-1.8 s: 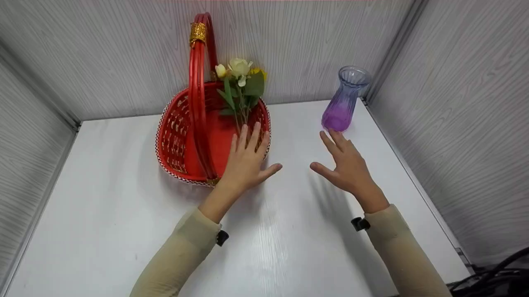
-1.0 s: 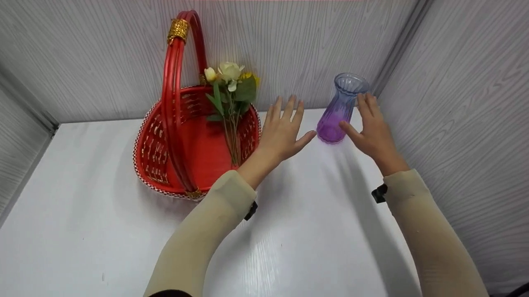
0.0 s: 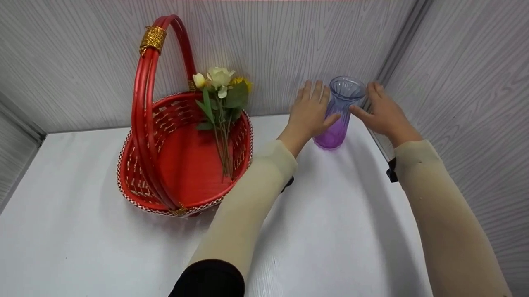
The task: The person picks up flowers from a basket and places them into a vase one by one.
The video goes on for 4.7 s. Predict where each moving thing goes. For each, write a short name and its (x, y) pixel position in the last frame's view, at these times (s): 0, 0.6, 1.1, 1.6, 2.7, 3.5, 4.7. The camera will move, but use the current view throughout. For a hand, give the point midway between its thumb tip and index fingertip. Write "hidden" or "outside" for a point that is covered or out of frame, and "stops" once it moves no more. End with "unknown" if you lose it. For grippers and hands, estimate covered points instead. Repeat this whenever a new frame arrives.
blue and purple glass vase: (338, 114) (339, 116) (337, 116) (331, 122) (316, 139) (305, 148) (294, 154)
left hand: (329, 98) (336, 88) (337, 89) (326, 89) (312, 107) (298, 118) (259, 188)
right hand: (356, 92) (349, 89) (350, 86) (342, 94) (328, 111) (315, 120) unknown

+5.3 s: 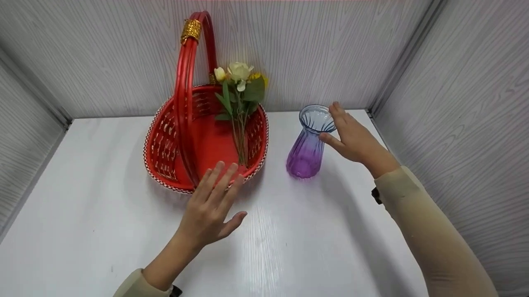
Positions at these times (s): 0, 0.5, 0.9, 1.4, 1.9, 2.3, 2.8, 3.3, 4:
left hand: (242, 190) (192, 177) (181, 165) (191, 167) (189, 171) (190, 166) stops

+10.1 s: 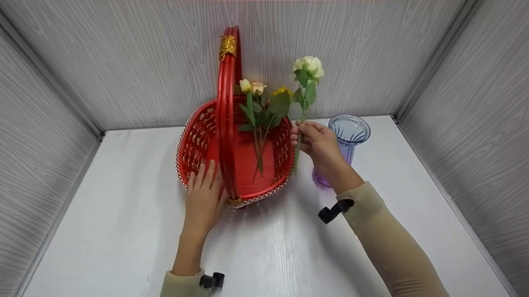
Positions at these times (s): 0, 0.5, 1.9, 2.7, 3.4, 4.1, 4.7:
white rose: (305, 95) (338, 87) (417, 71) (402, 57) (372, 60) (357, 70) (340, 113)
right hand: (294, 121) (321, 112) (376, 94) (367, 90) (353, 97) (345, 108) (344, 108)

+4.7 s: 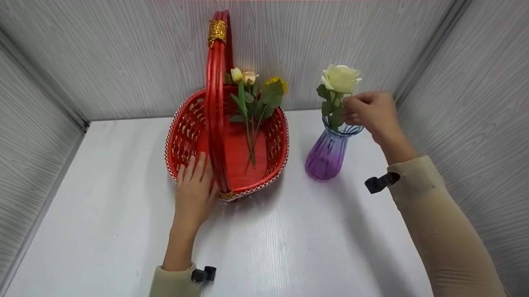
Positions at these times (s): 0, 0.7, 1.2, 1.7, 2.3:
right hand: (339, 99) (298, 108) (272, 117) (260, 119) (256, 123)

